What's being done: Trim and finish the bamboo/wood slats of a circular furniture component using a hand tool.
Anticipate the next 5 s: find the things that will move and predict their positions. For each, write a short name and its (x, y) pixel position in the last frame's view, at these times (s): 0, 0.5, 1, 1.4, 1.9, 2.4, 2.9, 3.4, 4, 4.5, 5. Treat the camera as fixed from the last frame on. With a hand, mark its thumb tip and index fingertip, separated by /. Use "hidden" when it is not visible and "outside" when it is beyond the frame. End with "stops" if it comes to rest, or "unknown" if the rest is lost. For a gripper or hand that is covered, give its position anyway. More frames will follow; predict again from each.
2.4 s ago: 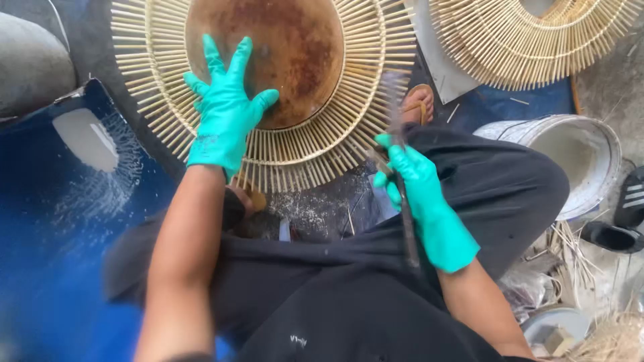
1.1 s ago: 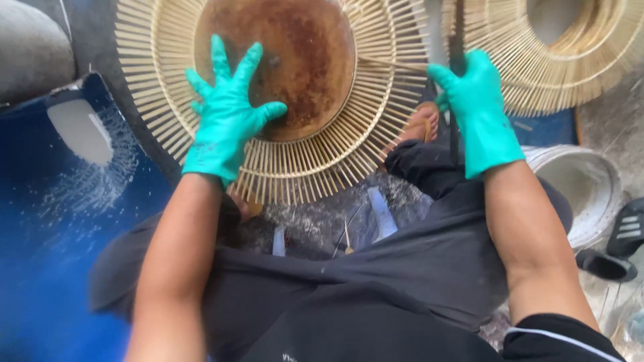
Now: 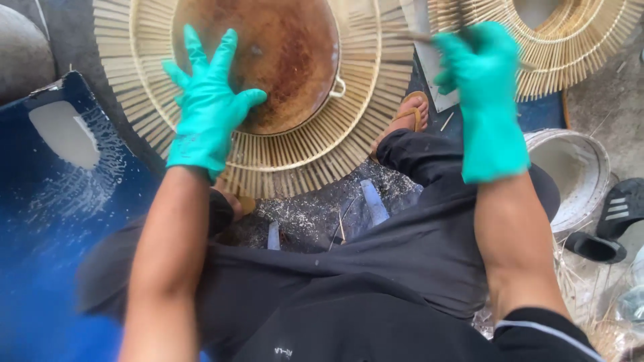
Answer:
long dark metal knife: (465, 25) (496, 122) (493, 90) (478, 98) (464, 40) (493, 61) (501, 47) (455, 51) (501, 69) (517, 64) (472, 56)
thin bamboo measuring stick: (458, 48) (381, 106) (398, 83) (382, 99) (432, 66) (394, 68) (429, 53) (431, 65) (405, 72) (404, 66) (440, 79)
left hand: (263, 102)/(231, 34) (268, 94)/(224, 24) (266, 101)/(219, 36) (264, 97)/(221, 30) (269, 103)/(227, 32) (263, 95)/(219, 24) (258, 106)/(229, 48) (265, 105)/(223, 33) (254, 106)/(242, 46) (261, 103)/(228, 32) (267, 113)/(223, 52)
right hand: (440, 36)/(454, 42) (388, 97)/(388, 89) (423, 75)/(425, 74) (400, 87)/(399, 86) (427, 61)/(442, 66) (423, 58)/(431, 54) (449, 49)/(454, 53) (423, 57)/(437, 63) (418, 61)/(425, 58) (418, 62)/(425, 59) (433, 68)/(444, 76)

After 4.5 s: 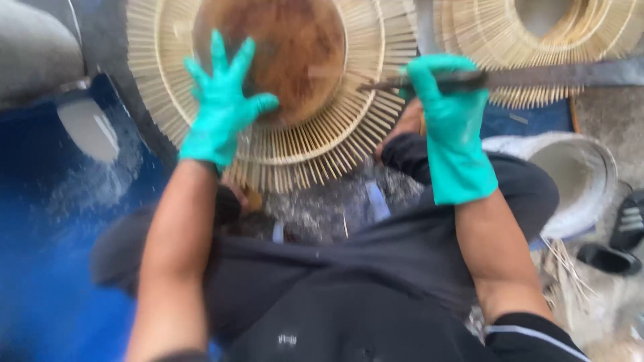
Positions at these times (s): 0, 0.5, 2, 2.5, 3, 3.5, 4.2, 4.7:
round bamboo spoke frame with wooden center disc: (270, 52) (272, 64) (276, 72) (274, 73) (278, 72) (279, 71) (283, 77) (284, 75)
long dark metal knife: (498, 78) (468, 71) (459, 101) (478, 80) (449, 77) (460, 77) (430, 184) (408, 179)
thin bamboo measuring stick: (401, 77) (439, 90) (384, 107) (403, 86) (428, 97) hidden hidden (401, 172)
left hand: (275, 105)/(250, 43) (279, 115)/(244, 60) (281, 114)/(244, 61) (283, 118)/(242, 66) (290, 117)/(246, 59) (289, 118)/(248, 59) (295, 113)/(252, 55) (296, 113)/(253, 55)
right hand: (413, 74)/(419, 72) (432, 81)/(442, 88) (392, 107)/(397, 104) (412, 87)/(414, 91) (415, 93)/(425, 94) (426, 88)/(439, 92) (424, 135)/(414, 137) (403, 157)/(391, 144)

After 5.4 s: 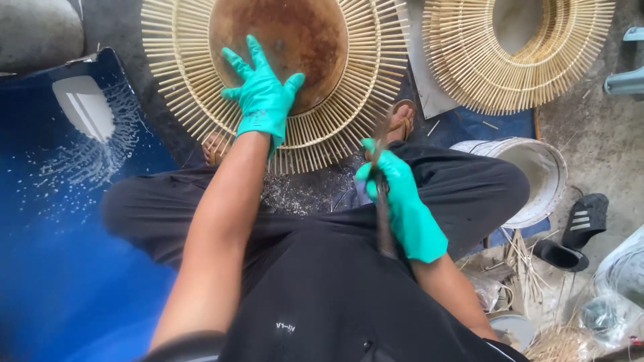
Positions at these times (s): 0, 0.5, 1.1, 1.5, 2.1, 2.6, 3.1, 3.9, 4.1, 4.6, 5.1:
long dark metal knife: (382, 181) (391, 176) (444, 60) (450, 71) (410, 155) (405, 153) (401, 158) (393, 157) (395, 156) (392, 166) (381, 168)
thin bamboo measuring stick: (373, 169) (389, 163) (426, 71) (426, 76) (403, 151) (397, 140) (403, 160) (388, 168) (392, 168) (388, 170) (378, 172)
left hand: (304, 78)/(243, 36) (298, 83)/(246, 29) (297, 91)/(259, 27) (296, 92)/(263, 26) (288, 86)/(258, 20) (295, 87)/(263, 31) (297, 90)/(261, 30) (296, 90)/(261, 28) (296, 92)/(263, 29) (297, 89)/(263, 28) (295, 94)/(262, 34)
right hand: (376, 152)/(363, 145) (387, 154)/(374, 142) (417, 66)/(468, 35) (437, 65)/(464, 42) (408, 134)/(393, 123) (407, 130)/(398, 115) (400, 139)/(384, 128) (393, 137)/(381, 123) (387, 147)/(383, 124) (397, 141)/(382, 137) (380, 143)/(367, 131)

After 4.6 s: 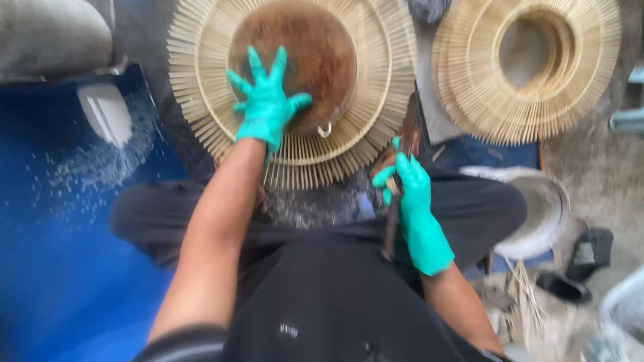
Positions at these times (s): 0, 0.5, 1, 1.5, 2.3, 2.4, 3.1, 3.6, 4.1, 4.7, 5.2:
round bamboo spoke frame with wooden center disc: (292, 67) (290, 68) (289, 66) (305, 46) (312, 48) (309, 50) (305, 44) (309, 53) (311, 55) (308, 50) (305, 60)
long dark metal knife: (396, 181) (386, 182) (400, 177) (474, 54) (454, 64) (456, 65) (494, 64) (467, 63) (478, 59) (495, 37) (489, 42)
thin bamboo measuring stick: (392, 185) (383, 186) (399, 186) (444, 77) (440, 73) (441, 74) (411, 75) (446, 76) (455, 68) (450, 49) (435, 59)
left hand: (310, 105)/(282, 50) (308, 110)/(281, 54) (306, 108)/(281, 52) (306, 100)/(277, 48) (310, 98)/(286, 42) (308, 103)/(282, 49) (302, 97)/(281, 41) (307, 108)/(283, 50) (301, 105)/(284, 57) (302, 98)/(280, 46) (292, 106)/(280, 52)
right hand: (402, 157)/(388, 154) (386, 158)/(374, 147) (406, 152)/(391, 140) (440, 71)/(459, 63) (434, 67)/(451, 61) (435, 68)/(451, 61) (423, 71)/(434, 60) (442, 70)/(450, 68) (454, 61)/(460, 62) (459, 40)/(466, 34) (447, 48)/(454, 39)

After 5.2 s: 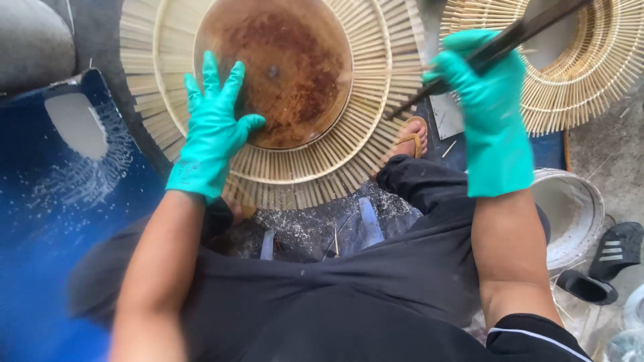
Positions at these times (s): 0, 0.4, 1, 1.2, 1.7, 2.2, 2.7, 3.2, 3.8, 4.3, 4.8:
long dark metal knife: (498, 48) (461, 68) (468, 54) (478, 54) (456, 71) (497, 58) (483, 63) (466, 69) (490, 50) (497, 47) (454, 64)
thin bamboo measuring stick: (428, 70) (439, 84) (396, 85) (404, 81) (434, 87) (412, 70) (400, 90) (441, 83) (421, 60) (450, 50) (433, 79)
left hand: (262, 127)/(240, 65) (280, 125)/(241, 63) (278, 126)/(230, 56) (274, 127)/(235, 57) (280, 131)/(244, 67) (278, 129)/(243, 64) (273, 127)/(244, 60) (280, 134)/(246, 65) (278, 133)/(246, 65) (277, 136)/(242, 71) (275, 136)/(243, 69)
right hand: (443, 57)/(452, 44) (433, 79)/(442, 77) (408, 74)/(417, 59) (420, 68)/(430, 54) (428, 81)/(436, 80) (435, 59)/(446, 45) (416, 77)/(425, 63) (440, 74)/(449, 72) (438, 56)/(447, 40) (466, 41)/(476, 34) (430, 71)/(440, 71)

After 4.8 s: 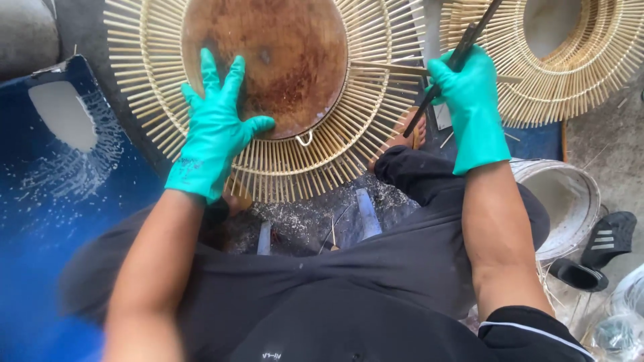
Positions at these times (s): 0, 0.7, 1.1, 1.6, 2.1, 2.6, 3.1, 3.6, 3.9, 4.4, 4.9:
round bamboo spoke frame with wooden center disc: (265, 55) (275, 60) (284, 65) (284, 69) (288, 65) (291, 69) (291, 68) (290, 63) (292, 62) (287, 66) (285, 70)
long dark metal knife: (459, 56) (468, 64) (491, 63) (480, 72) (465, 74) (469, 69) (475, 71) (486, 66) (492, 120) (503, 113) (506, 75)
thin bamboo measuring stick: (436, 71) (447, 77) (466, 80) (461, 85) (448, 94) (452, 83) (454, 88) (461, 80) (401, 127) (419, 102) (468, 83)
left hand: (272, 128)/(238, 58) (272, 131)/(244, 59) (288, 126)/(252, 56) (285, 122)/(244, 65) (298, 123)/(249, 68) (293, 127)/(254, 72) (285, 125)/(254, 69) (295, 120)/(248, 60) (294, 116)/(250, 52) (296, 115)/(249, 63) (297, 117)/(247, 65)
right hand: (433, 63)/(443, 63) (444, 65)/(453, 63) (458, 70)/(469, 69) (455, 74)/(467, 74) (437, 84)/(449, 83) (446, 72)/(458, 73) (446, 78)/(457, 78) (456, 69)/(470, 69) (423, 120)/(425, 109) (438, 104)/(451, 91) (465, 75)/(476, 69)

